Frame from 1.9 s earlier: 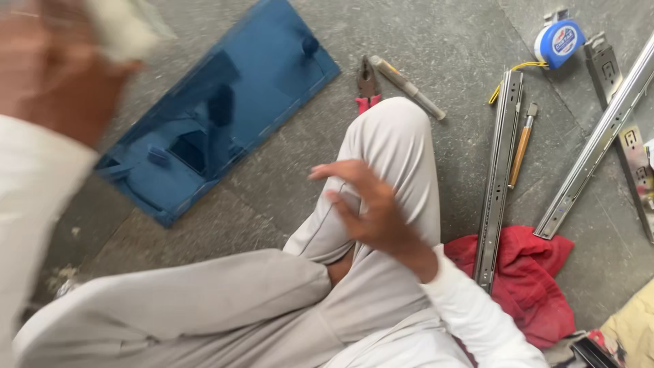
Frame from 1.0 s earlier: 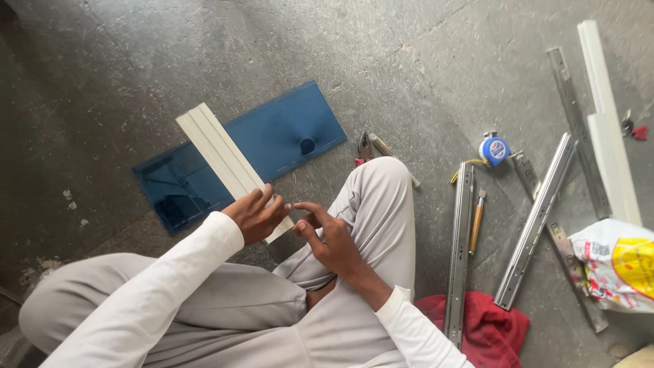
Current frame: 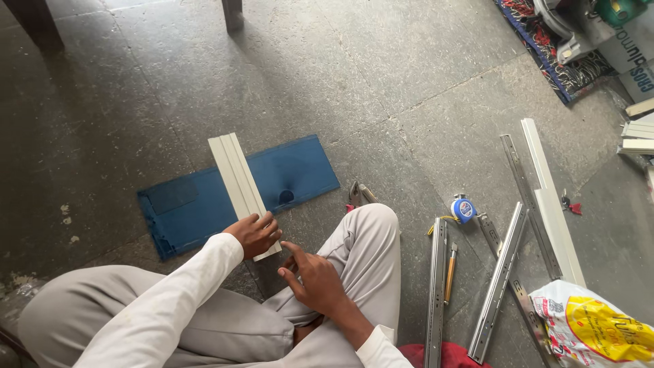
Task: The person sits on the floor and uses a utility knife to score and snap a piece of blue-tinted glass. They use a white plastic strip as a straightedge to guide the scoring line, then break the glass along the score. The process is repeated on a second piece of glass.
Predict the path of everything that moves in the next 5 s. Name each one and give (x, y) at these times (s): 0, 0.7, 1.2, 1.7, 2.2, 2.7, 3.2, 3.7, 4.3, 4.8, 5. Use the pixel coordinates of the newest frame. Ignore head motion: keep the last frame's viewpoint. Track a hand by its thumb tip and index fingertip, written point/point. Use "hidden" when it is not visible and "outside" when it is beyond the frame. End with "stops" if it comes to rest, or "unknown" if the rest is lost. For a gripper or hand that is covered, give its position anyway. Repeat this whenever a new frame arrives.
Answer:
white grooved plastic strip: (244, 195) (241, 198) (240, 199) (239, 200) (239, 204) (237, 202) (229, 207) (237, 203) (242, 204) stops
orange-handled glass cutter: (451, 273) (451, 273) (451, 273) (451, 273) (451, 273) (451, 273) (451, 273) (451, 273) (454, 269) (499, 226) (500, 235)
left hand: (262, 244)/(280, 227) (237, 202)/(216, 207) (236, 207)/(226, 220) (235, 209)/(227, 220) (235, 207)/(228, 217) (236, 203)/(214, 213) (240, 223)/(215, 184) (257, 220)/(235, 179) (263, 231)/(242, 185) stops
right hand: (281, 272)/(284, 243) (278, 279)/(278, 248) (276, 286)/(273, 257) (276, 288)/(274, 263) (277, 288)/(276, 264) (276, 287)/(274, 260) (320, 264)/(312, 254) (476, 274)/(484, 268) (452, 283)/(459, 284) (519, 261)/(523, 258) (527, 269)/(516, 259)

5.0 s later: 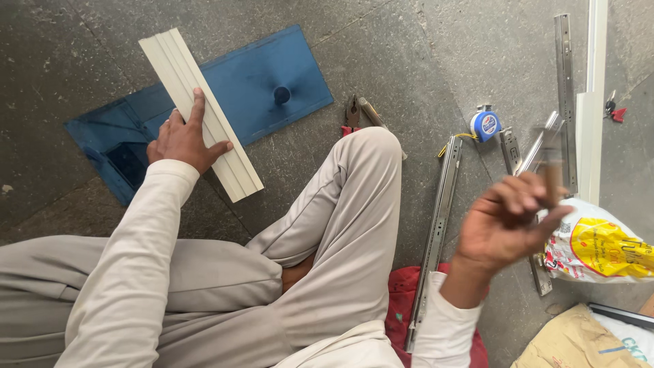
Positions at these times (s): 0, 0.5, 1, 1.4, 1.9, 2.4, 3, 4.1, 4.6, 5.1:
orange-handled glass cutter: (551, 179) (311, 311) (321, 277) (328, 244) (326, 248) (330, 241) (302, 282) (319, 208) (269, 82) (229, 55)
right hand: (560, 210)/(549, 196) (345, 277)/(329, 293) (315, 273)/(273, 286) (331, 226)/(290, 222) (308, 246)/(286, 220) (325, 224)/(294, 216) (276, 273)/(259, 265) (294, 196)/(283, 191) (243, 77)/(234, 75) (206, 57)/(202, 53)

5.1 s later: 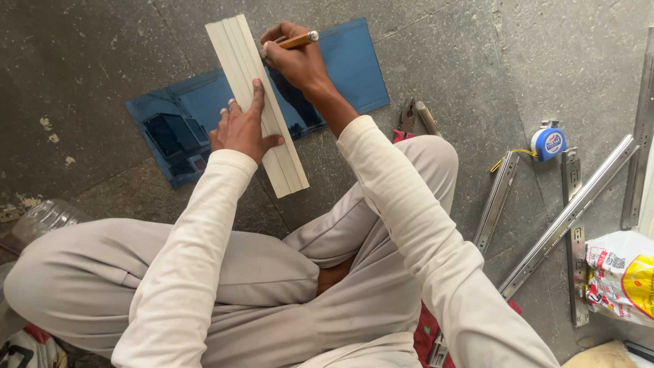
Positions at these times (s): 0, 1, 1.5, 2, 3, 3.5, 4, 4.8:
orange-handled glass cutter: (289, 44) (279, 52) (276, 55) (278, 64) (279, 60) (280, 63) (288, 86) (302, 138)
right hand: (267, 45)/(263, 41) (262, 46)/(258, 41) (263, 48)/(266, 29) (261, 53)/(258, 44) (261, 50)/(261, 41) (263, 54)/(262, 46) (269, 74)/(267, 68) (285, 125)/(284, 116)

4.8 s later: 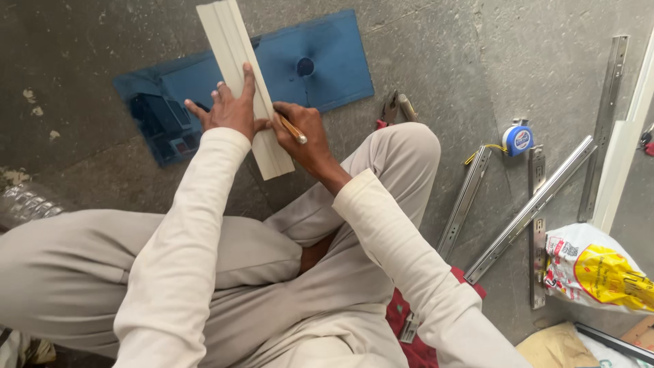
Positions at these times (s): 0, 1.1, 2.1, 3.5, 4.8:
white grooved plastic strip: (246, 90) (247, 91) (245, 89) (246, 105) (299, 179)
orange-handled glass cutter: (290, 126) (277, 47) (265, 45) (346, 128) (341, 83)
left hand: (271, 127)/(246, 66) (272, 129)/(248, 63) (272, 130)/(250, 65) (260, 130)/(247, 67) (180, 102)/(129, 112)
right hand: (274, 113)/(273, 103) (257, 36)/(258, 39) (257, 36)/(266, 51) (334, 108)/(318, 119) (329, 75)/(355, 60)

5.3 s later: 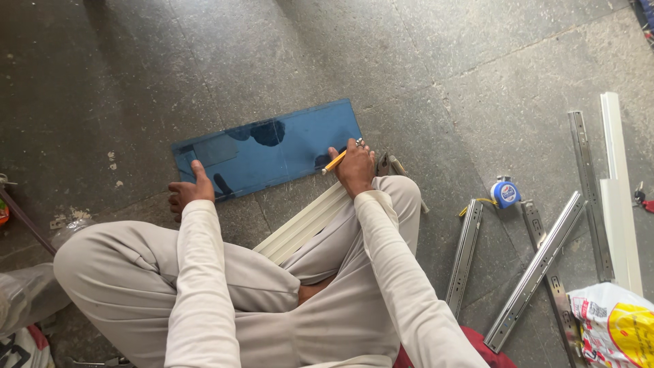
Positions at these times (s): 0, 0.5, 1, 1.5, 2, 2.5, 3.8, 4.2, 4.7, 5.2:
orange-handled glass cutter: (341, 156) (340, 158) (346, 154) (320, 191) (311, 183) (319, 174) (334, 167) stops
blue-tinted glass pane: (268, 151) (269, 152) (273, 146) (270, 139) (274, 138) (279, 137) stops
left hand: (196, 164)/(168, 187) (181, 167)/(165, 193) (169, 163)/(175, 185) (182, 162)/(181, 158) (182, 164)/(185, 162) (184, 168)/(182, 168) stops
right hand: (329, 149)/(349, 147) (325, 154)/(349, 149) (333, 149)/(351, 147) (331, 187)/(324, 179) (333, 182)/(328, 178) (340, 171)/(335, 169) (353, 166)/(348, 164) stops

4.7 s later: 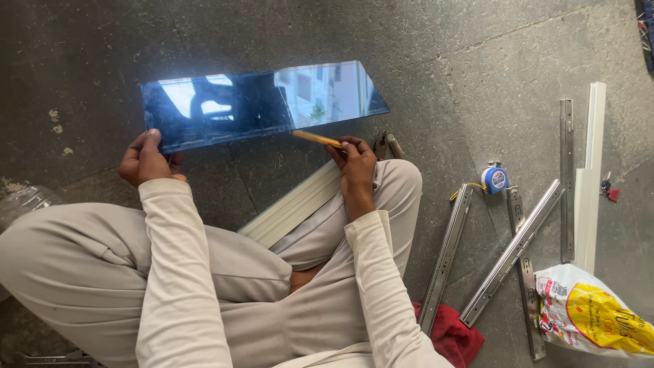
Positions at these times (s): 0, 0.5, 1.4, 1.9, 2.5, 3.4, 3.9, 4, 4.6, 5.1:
orange-handled glass cutter: (328, 141) (329, 141) (327, 141) (327, 140) (328, 144) (328, 146) (327, 144) (330, 145) (328, 141) (292, 177)
right hand: (347, 143)/(342, 140) (349, 144)/(344, 141) (348, 143)/(343, 141) (346, 143)/(342, 141) (346, 144)/(342, 142) (347, 145)/(343, 143) (347, 142)/(342, 141) (345, 145)/(342, 144) (347, 143)/(343, 142) (313, 165)/(311, 161)

